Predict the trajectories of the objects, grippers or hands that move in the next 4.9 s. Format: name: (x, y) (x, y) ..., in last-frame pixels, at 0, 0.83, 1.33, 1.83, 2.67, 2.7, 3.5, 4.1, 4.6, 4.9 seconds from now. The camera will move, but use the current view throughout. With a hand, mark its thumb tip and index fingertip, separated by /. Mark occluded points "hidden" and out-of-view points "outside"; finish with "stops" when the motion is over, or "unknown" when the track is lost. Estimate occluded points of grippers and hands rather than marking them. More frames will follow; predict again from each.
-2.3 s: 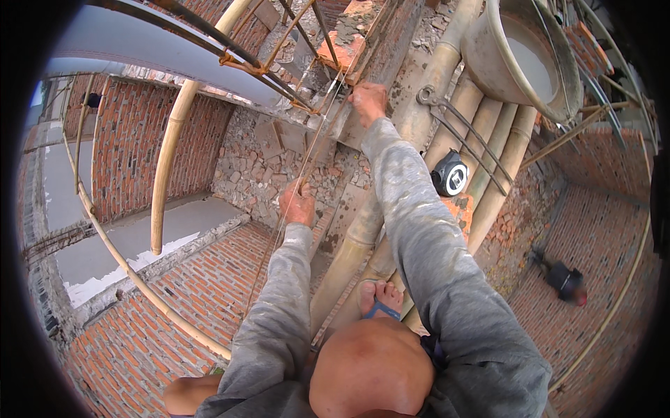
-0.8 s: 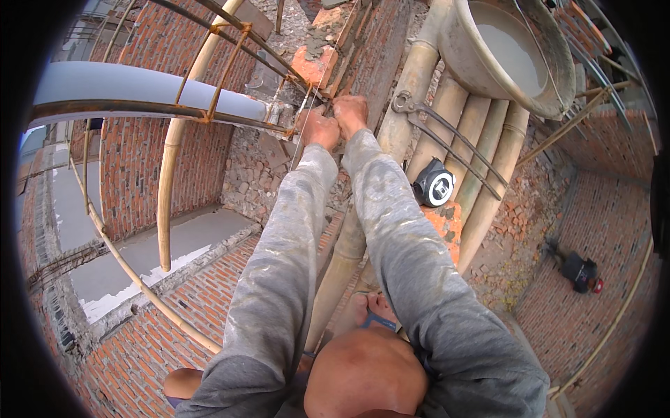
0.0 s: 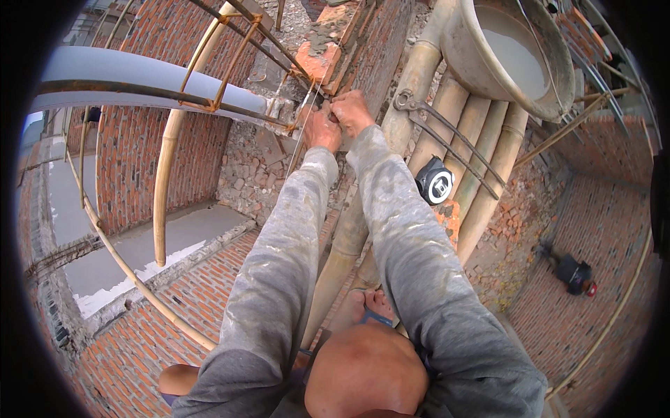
thin tie wire: (332, 113) (331, 107) (334, 98) (332, 100) hidden hidden (337, 100) (344, 97) (340, 99) (340, 101)
left hand: (333, 119)/(329, 105) (333, 114)/(327, 103) (346, 154)/(342, 138) (318, 144)/(318, 132) (369, 128)/(335, 113) (371, 132)/(334, 115) (339, 186)/(320, 171) (298, 216)/(282, 207) (357, 199)/(343, 179) (323, 214)/(314, 200)
right hand: (330, 106)/(328, 108) (330, 104)/(334, 107) (335, 104)/(337, 105) (336, 103)/(337, 98) (346, 97)/(348, 96) (346, 96)/(349, 95) (339, 97)/(336, 103) (352, 96)/(345, 95) (346, 100)/(339, 101) (348, 102)/(343, 103)

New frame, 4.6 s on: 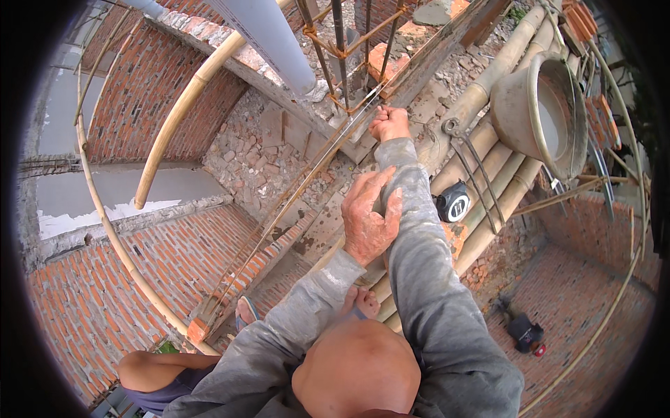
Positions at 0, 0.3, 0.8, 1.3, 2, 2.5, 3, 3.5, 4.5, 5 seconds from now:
long-handled steel pincers: (473, 167) (473, 167) (473, 167) (473, 167) (473, 167) (494, 156) (449, 126) (433, 124) (425, 124) (405, 140)
left hand: (390, 196)/(383, 174) (347, 201)/(341, 186) (324, 193)/(308, 172) (310, 181)/(308, 178) (313, 177)/(312, 174) stops
right hand: (385, 108)/(379, 106) (387, 110)/(382, 109) (392, 111)/(386, 108) (393, 113)/(382, 111) (460, 246)/(456, 240) (508, 202)/(507, 207) (471, 150)/(458, 118) (449, 150)/(448, 119) (449, 147)/(441, 125) (410, 177)/(424, 164)

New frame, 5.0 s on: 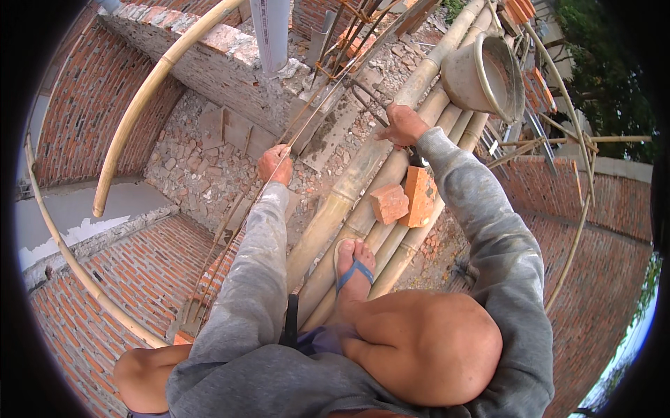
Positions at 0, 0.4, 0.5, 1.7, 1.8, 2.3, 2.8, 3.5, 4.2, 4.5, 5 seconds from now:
long-handled steel pincers: (374, 106) (375, 105) (376, 104) (383, 98) (383, 101) (380, 99) (384, 97) (387, 101) (380, 108) stops
long rusty rebar rod: (264, 186) (262, 189) (261, 192) (258, 202) stops
right hand: (382, 135)/(393, 124) (385, 130)/(394, 129) (394, 126)/(398, 126) (413, 118)/(417, 114) (408, 121)/(412, 119) (397, 118)/(410, 129) (404, 107)/(423, 110) (403, 117)/(418, 122) (403, 138)/(412, 133) (378, 140)/(383, 149) (392, 144)/(399, 137)

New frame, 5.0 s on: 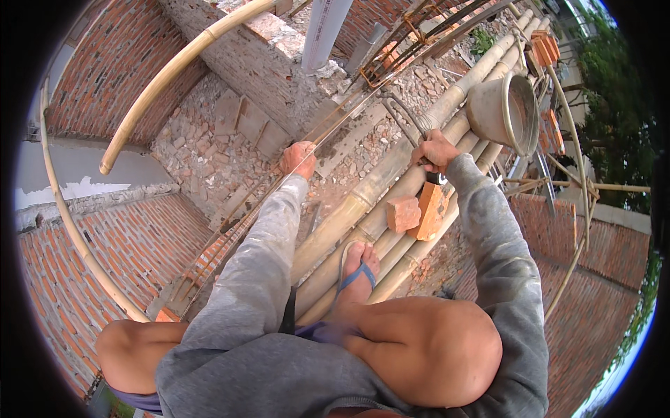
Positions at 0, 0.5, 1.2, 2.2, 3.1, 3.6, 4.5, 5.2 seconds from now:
long-handled steel pincers: (407, 122) (409, 116) (409, 120) (408, 122) (420, 113) (417, 133) (429, 202) (483, 189)
thin tie wire: hidden hidden hidden hidden hidden hidden (396, 192) (339, 123)
long rusty rebar rod: (272, 190) (272, 188) (273, 181) (270, 189) (258, 211) (264, 191) (279, 175) (279, 175)
left hand: (312, 146)/(312, 146) (313, 147)/(310, 146) (312, 146)/(309, 146) (312, 147)/(312, 148) (310, 169)/(306, 165) (310, 169)/(301, 158) (417, 207)/(415, 219) (353, 100)/(364, 116)
right hand: (414, 159)/(421, 153) (430, 144)/(433, 138) (425, 160)/(430, 148) (412, 142)/(413, 155) (445, 133)/(459, 134) (438, 141)/(436, 149) (448, 249)/(443, 233) (484, 242)/(473, 225)

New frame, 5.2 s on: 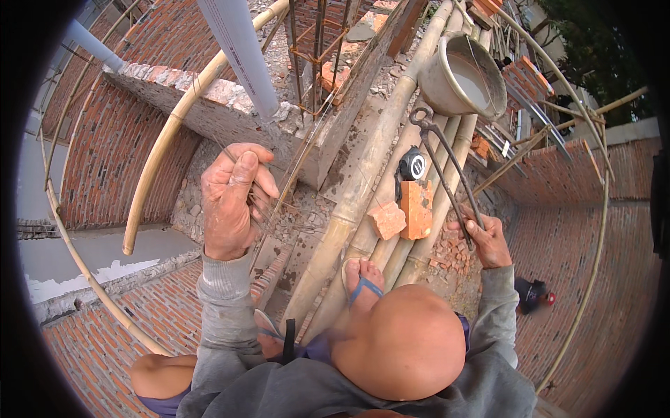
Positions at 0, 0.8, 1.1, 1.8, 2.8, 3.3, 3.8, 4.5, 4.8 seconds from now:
long-handled steel pincers: (447, 169) (422, 159) stops
thin tie wire: (247, 176) (105, 164) (107, 182) (93, 168) (84, 210) (102, 217) (112, 232) (145, 177) (130, 186)
left hand: (248, 154)/(268, 160) (94, 134)/(120, 127) (104, 168)/(129, 155) (130, 217)/(133, 190) (83, 211)/(89, 201) (92, 225)/(99, 216) (95, 222)/(101, 218) (102, 259)/(111, 258) (124, 252)/(86, 220)
right hand: (469, 223)/(459, 208) (448, 156)/(453, 138) (248, 110)/(266, 46) (91, 202)/(118, 178) (141, 233)/(129, 195) (127, 231)/(133, 215) (130, 242)/(118, 229) (143, 177)/(146, 181) (130, 188)/(133, 195)

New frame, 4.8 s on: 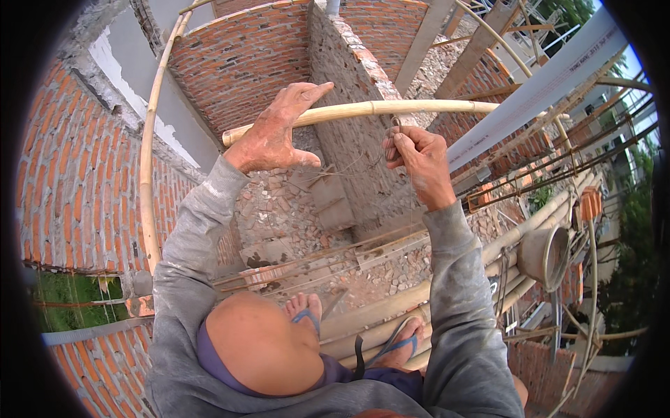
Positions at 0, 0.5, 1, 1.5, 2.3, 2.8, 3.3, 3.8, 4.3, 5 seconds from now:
thin tie wire: (394, 134) (363, 155) (380, 164) (417, 113) (504, 167) (523, 157) (483, 214) (538, 165) (507, 163) (470, 151)
left hand: (326, 157)/(332, 95) (286, 81)/(296, 85) (204, 66)/(211, 62) (347, 158)/(352, 144) (483, 151)/(488, 137) (461, 183)/(478, 165) (472, 135)/(491, 142) (428, 190)/(436, 190) (401, 139)/(377, 102) (466, 219)/(473, 222)
right hand: (395, 136)/(385, 140) (369, 145)/(362, 153) (367, 164)/(371, 178) (414, 103)/(406, 113) (497, 180)/(503, 202) (527, 198)/(512, 238) (476, 231)/(474, 262) (517, 167)/(502, 184) (490, 176)/(491, 196) (452, 129)/(452, 135)

